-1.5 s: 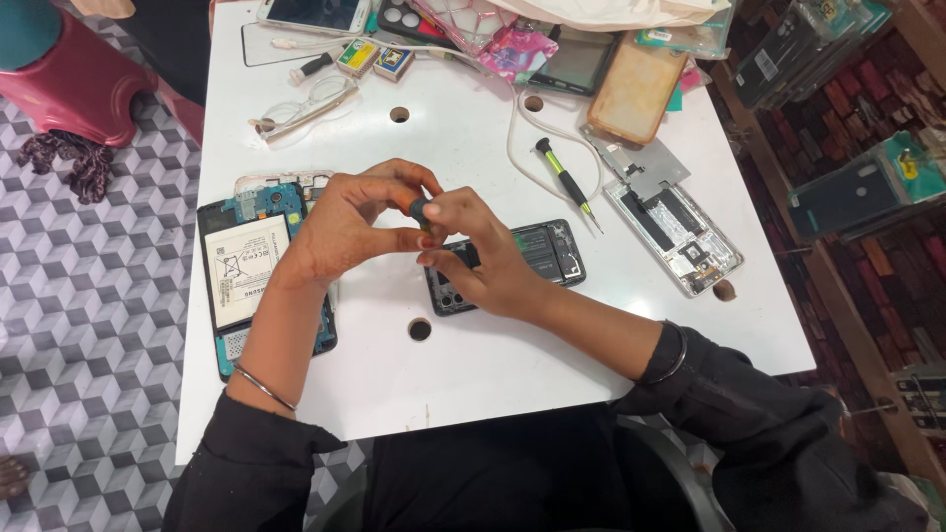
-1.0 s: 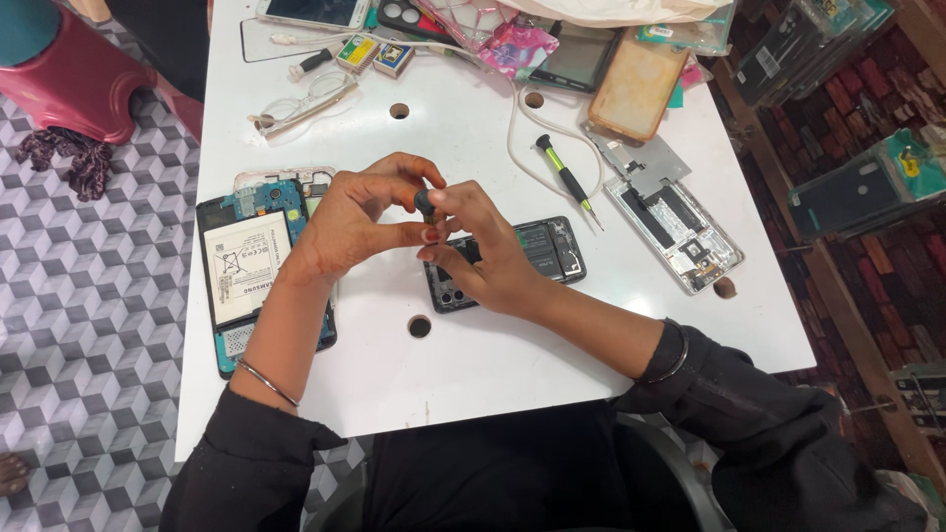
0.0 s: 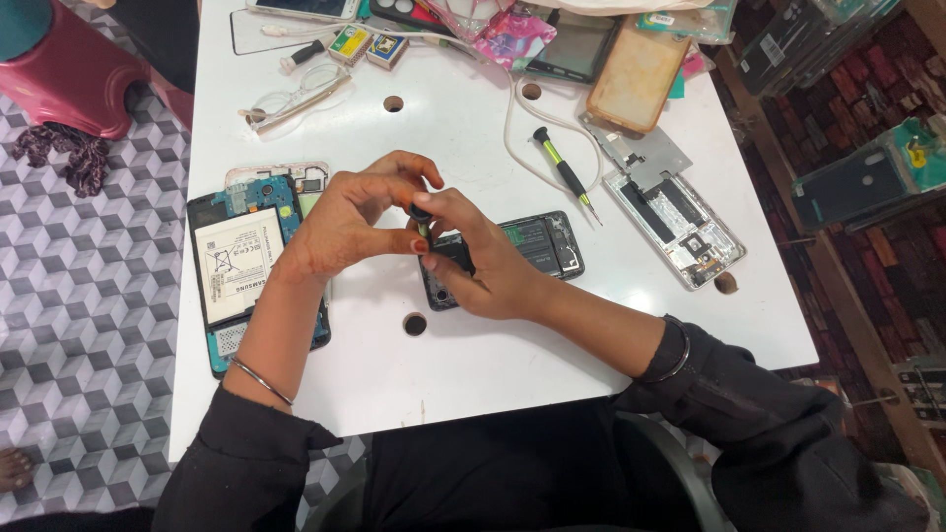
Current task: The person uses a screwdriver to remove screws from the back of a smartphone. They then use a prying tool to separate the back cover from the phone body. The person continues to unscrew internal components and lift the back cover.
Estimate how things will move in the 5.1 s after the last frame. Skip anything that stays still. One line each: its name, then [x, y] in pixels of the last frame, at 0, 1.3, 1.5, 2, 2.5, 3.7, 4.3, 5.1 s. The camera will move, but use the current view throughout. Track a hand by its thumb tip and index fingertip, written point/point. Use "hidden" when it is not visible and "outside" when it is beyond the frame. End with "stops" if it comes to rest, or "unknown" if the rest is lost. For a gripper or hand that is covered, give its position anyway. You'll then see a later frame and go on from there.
green and black precision screwdriver: [423, 229] [427, 224] [431, 219] [431, 217] [432, 212] [438, 212] stops
left hand: [424, 253]/[433, 216] [419, 231]/[422, 208] [421, 221]/[422, 203] [410, 247]/[423, 221] [414, 255]/[415, 239] [401, 251]/[419, 245] [403, 258]/[417, 247] [411, 263]/[424, 248]
right hand: [425, 259]/[420, 200] [432, 252]/[426, 191] [429, 247]/[430, 182] [428, 246]/[431, 184] [426, 243]/[425, 176] [439, 232]/[445, 171] stops

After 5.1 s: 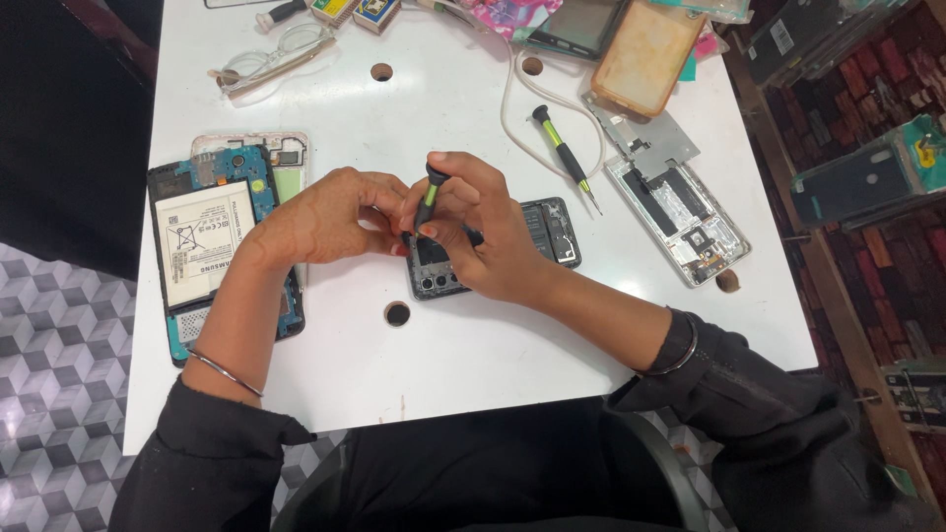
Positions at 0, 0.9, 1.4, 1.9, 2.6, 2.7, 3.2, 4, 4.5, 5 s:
green and black precision screwdriver: [427, 202] [448, 181] [448, 165] [451, 168] [449, 170] [449, 170] [451, 165] [446, 172] stops
left hand: [396, 256]/[410, 240] [370, 184]/[370, 177] [324, 174]/[321, 163] [311, 173]/[319, 170] [319, 178]/[316, 171] [316, 174]/[318, 169] [323, 177]/[316, 170] [321, 171]/[319, 161] [318, 150]/[332, 144] [419, 300]/[434, 222]
right hand: [424, 225]/[432, 161] [441, 203]/[468, 138] [448, 189]/[454, 118] [448, 192]/[457, 121] [445, 193]/[458, 122] [445, 192]/[458, 119] [447, 190]/[459, 116] [450, 196]/[445, 122] [438, 194]/[433, 126] [448, 191]/[439, 127]

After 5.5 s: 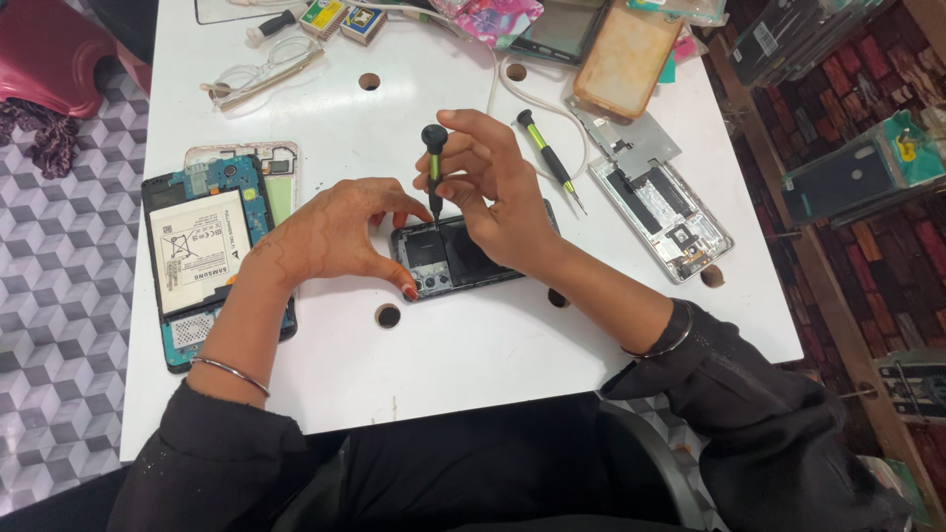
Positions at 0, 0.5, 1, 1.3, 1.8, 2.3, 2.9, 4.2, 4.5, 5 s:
left hand: [412, 304]/[423, 228] [414, 302]/[411, 231] [414, 303]/[423, 225] [413, 303]/[426, 221] [411, 304]/[424, 227] [412, 301]/[425, 224] [415, 303]/[426, 230] [415, 302]/[426, 227] [414, 304]/[425, 226] [423, 288]/[425, 224]
right hand: [445, 185]/[445, 122] [420, 207]/[431, 147] [428, 197]/[418, 138] [431, 204]/[424, 137] [425, 215]/[416, 143] [426, 212]/[423, 137] [450, 194]/[439, 128] stops

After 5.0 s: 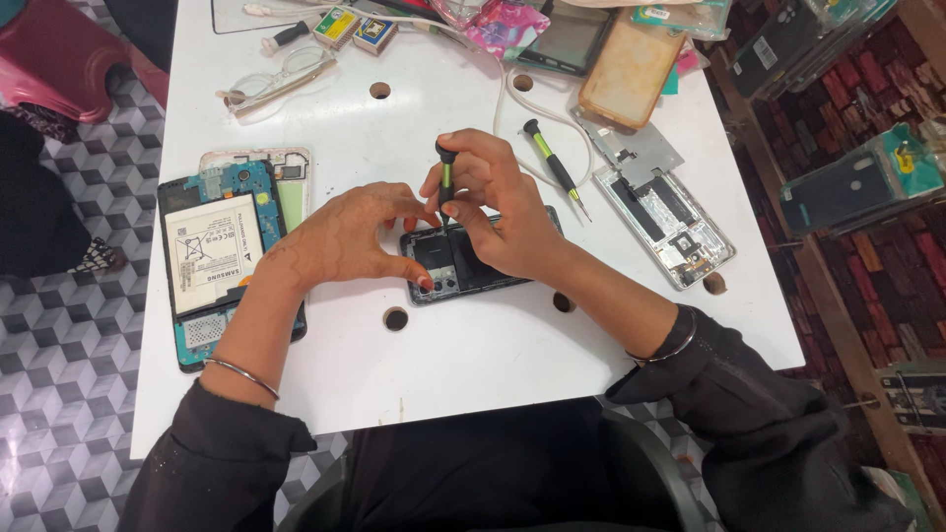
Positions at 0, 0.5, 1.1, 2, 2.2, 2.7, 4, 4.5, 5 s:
green and black precision screwdriver: [446, 183] [444, 194] [440, 195] [451, 184] [468, 145] [398, 131] [358, 91] [359, 94] [385, 91]
black smartphone with exposed back: [483, 254] [482, 260] [480, 257] [479, 260] [479, 260] [479, 259] [461, 160] [463, 154] [487, 213]
left hand: [429, 292]/[432, 229] [428, 295]/[421, 229] [435, 294]/[433, 220] [435, 246]/[435, 236] [418, 210]/[426, 212] [332, 128]/[338, 151] [289, 105]/[310, 132] [293, 107]/[312, 134] [327, 126]/[339, 133]
right hand: [455, 204]/[448, 140] [437, 212]/[440, 158] [441, 208]/[439, 164] [451, 199]/[472, 146] [455, 171]/[509, 92] [517, 301]/[480, 167] [477, 187]/[455, 150] [474, 174]/[457, 135] [497, 194]/[479, 175]

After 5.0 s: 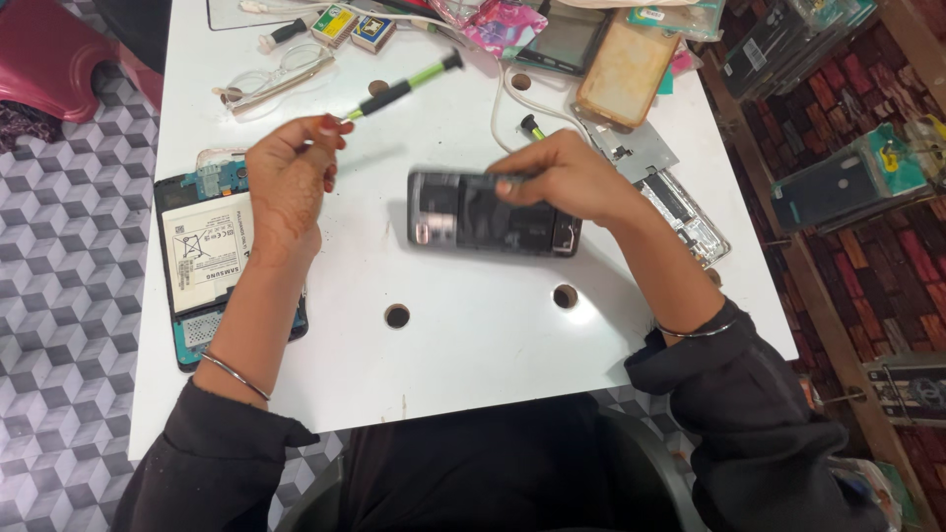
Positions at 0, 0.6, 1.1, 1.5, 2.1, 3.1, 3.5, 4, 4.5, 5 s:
green and black precision screwdriver: [393, 92] [455, 152] [530, 139] [535, 126] [530, 128] [536, 130] [508, 145] [473, 180] stops
black smartphone with exposed back: [494, 213] [494, 259] [481, 262] stops
left hand: [335, 126]/[346, 132] [389, 162]/[398, 162] [411, 175]/[406, 173] [425, 197]/[413, 192] [424, 171]/[416, 173] [442, 149]/[425, 144] [386, 155]/[372, 144] [336, 180]/[328, 179] [351, 186]/[336, 181] [335, 185]/[326, 179]
right hand: [503, 194]/[485, 175] [489, 243]/[489, 206] [528, 136]/[488, 137] [515, 145]/[496, 139] [503, 157]/[499, 151] [512, 153]/[505, 154] [478, 188]/[484, 170] [477, 273]/[455, 211] [481, 274]/[457, 209] [488, 285]/[453, 204]

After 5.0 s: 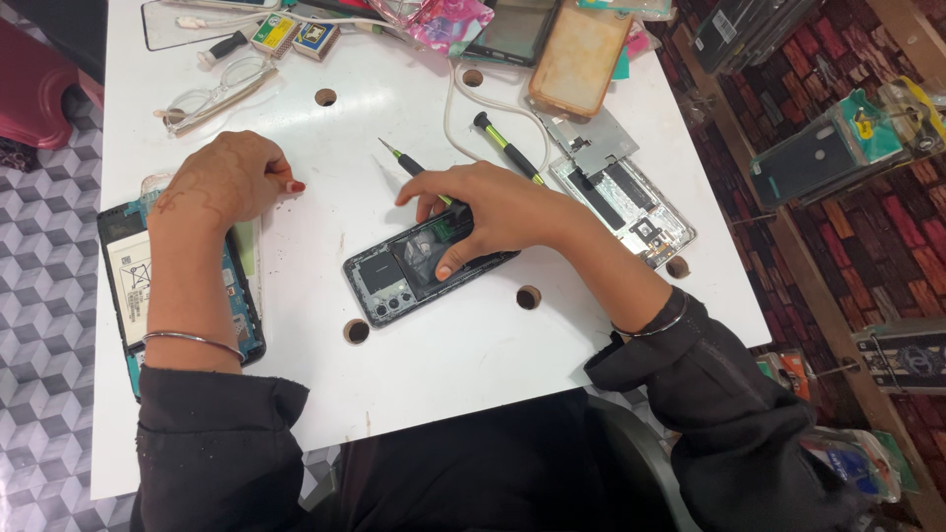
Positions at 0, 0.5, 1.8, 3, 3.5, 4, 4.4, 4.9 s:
green and black precision screwdriver: [421, 177] [351, 222] [391, 194] [498, 87] [514, 85] [507, 92] [519, 119] [578, 143]
left hand: [291, 192]/[282, 187] [290, 184]/[281, 176] [381, 169]/[382, 175] [447, 289]/[425, 213] [444, 276]/[419, 224] [430, 258]/[418, 224] [438, 243]/[434, 218] [457, 258]/[451, 236]
right hand: [444, 282]/[402, 202] [445, 284]/[406, 205] [404, 228]/[382, 165] [480, 109]/[540, 43] [487, 92]/[570, 20] [482, 97]/[559, 23] [494, 138]/[554, 51] [548, 155]/[615, 80]

